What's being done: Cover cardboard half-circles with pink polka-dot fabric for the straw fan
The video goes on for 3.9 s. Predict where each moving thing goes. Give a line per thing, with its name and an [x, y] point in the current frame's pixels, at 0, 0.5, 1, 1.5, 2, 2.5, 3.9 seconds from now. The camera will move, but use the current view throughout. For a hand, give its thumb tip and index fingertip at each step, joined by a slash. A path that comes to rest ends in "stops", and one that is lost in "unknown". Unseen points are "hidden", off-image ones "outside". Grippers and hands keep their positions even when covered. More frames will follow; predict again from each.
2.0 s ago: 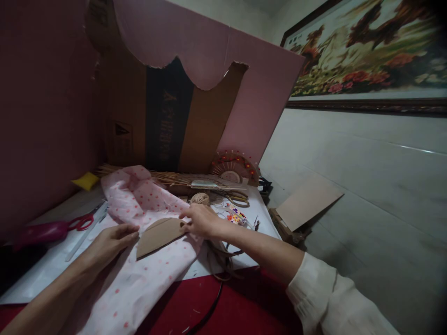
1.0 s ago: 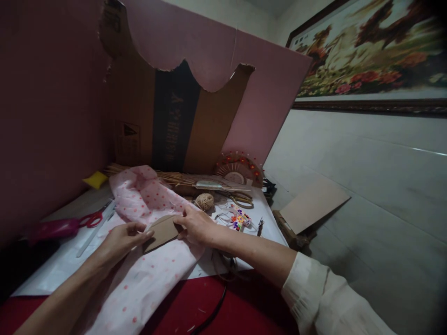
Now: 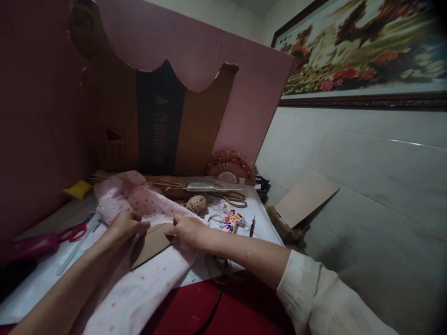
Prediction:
pink polka-dot fabric: [140, 270] [139, 271] [140, 271] [140, 271] [142, 274] [147, 272] [153, 208]
left hand: [148, 222]/[139, 227] [158, 224]/[151, 228] [158, 231]/[149, 235] [158, 222]/[151, 224] [165, 228]/[159, 220] [166, 228]/[162, 225] [166, 225]/[165, 221]
right hand: [175, 242]/[169, 238] [174, 242]/[170, 241] [172, 241]/[168, 240] [173, 242]/[170, 239] [171, 244]/[166, 236] [171, 240]/[166, 233] [238, 203]/[238, 200]

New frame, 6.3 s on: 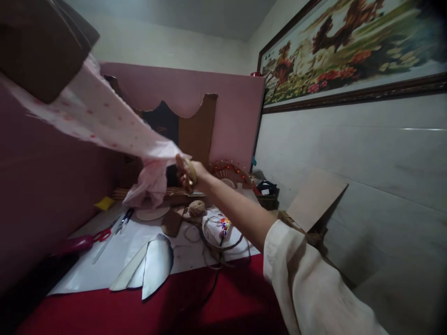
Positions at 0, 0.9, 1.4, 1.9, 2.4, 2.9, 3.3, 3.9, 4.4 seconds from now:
gold-handled scissors: hidden hidden [197, 263] [193, 255] [194, 256] [196, 255] [198, 257] [197, 260] [194, 256]

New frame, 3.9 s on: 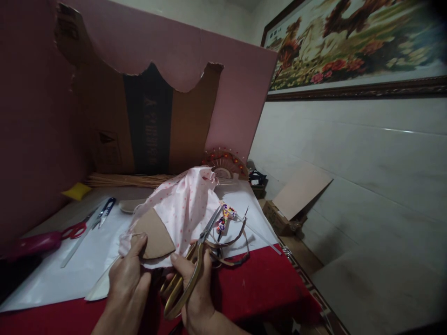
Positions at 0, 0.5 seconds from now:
right hand: [176, 253]/[191, 245] [175, 243]/[187, 242]

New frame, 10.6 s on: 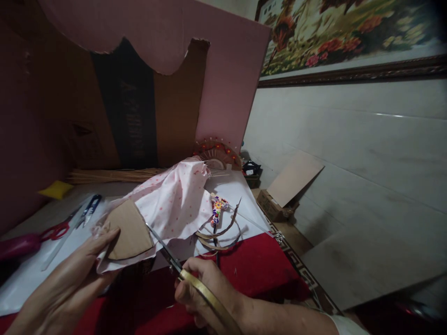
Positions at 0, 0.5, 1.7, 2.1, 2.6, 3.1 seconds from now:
gold-handled scissors: [184, 274] [183, 273] [185, 277] [184, 270] [186, 272] [191, 282]
right hand: [163, 289]/[181, 286] [160, 292]/[177, 282] [176, 277]/[177, 288] [159, 277]/[173, 280] [171, 271]/[174, 284] [189, 282]/[180, 293]

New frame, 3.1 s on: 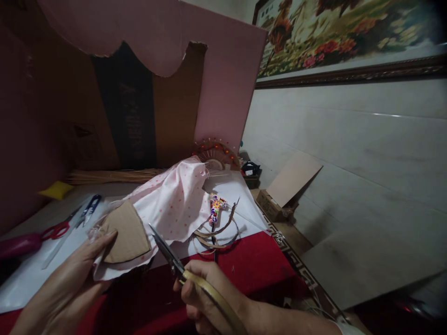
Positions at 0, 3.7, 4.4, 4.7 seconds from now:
cardboard half-circle: [126, 234] [122, 241] [125, 247] [125, 247]
pink polka-dot fabric: [169, 203] [166, 206] [160, 187] [161, 183]
gold-handled scissors: [187, 275] [225, 186] stops
small dark blue cutter: [89, 209] [89, 209] [89, 209] [78, 217]
left hand: [121, 237]/[124, 220] [120, 240]/[123, 230] stops
right hand: [185, 275]/[178, 288] [223, 170]/[220, 169] [85, 207]/[83, 209] [81, 211]/[81, 214]

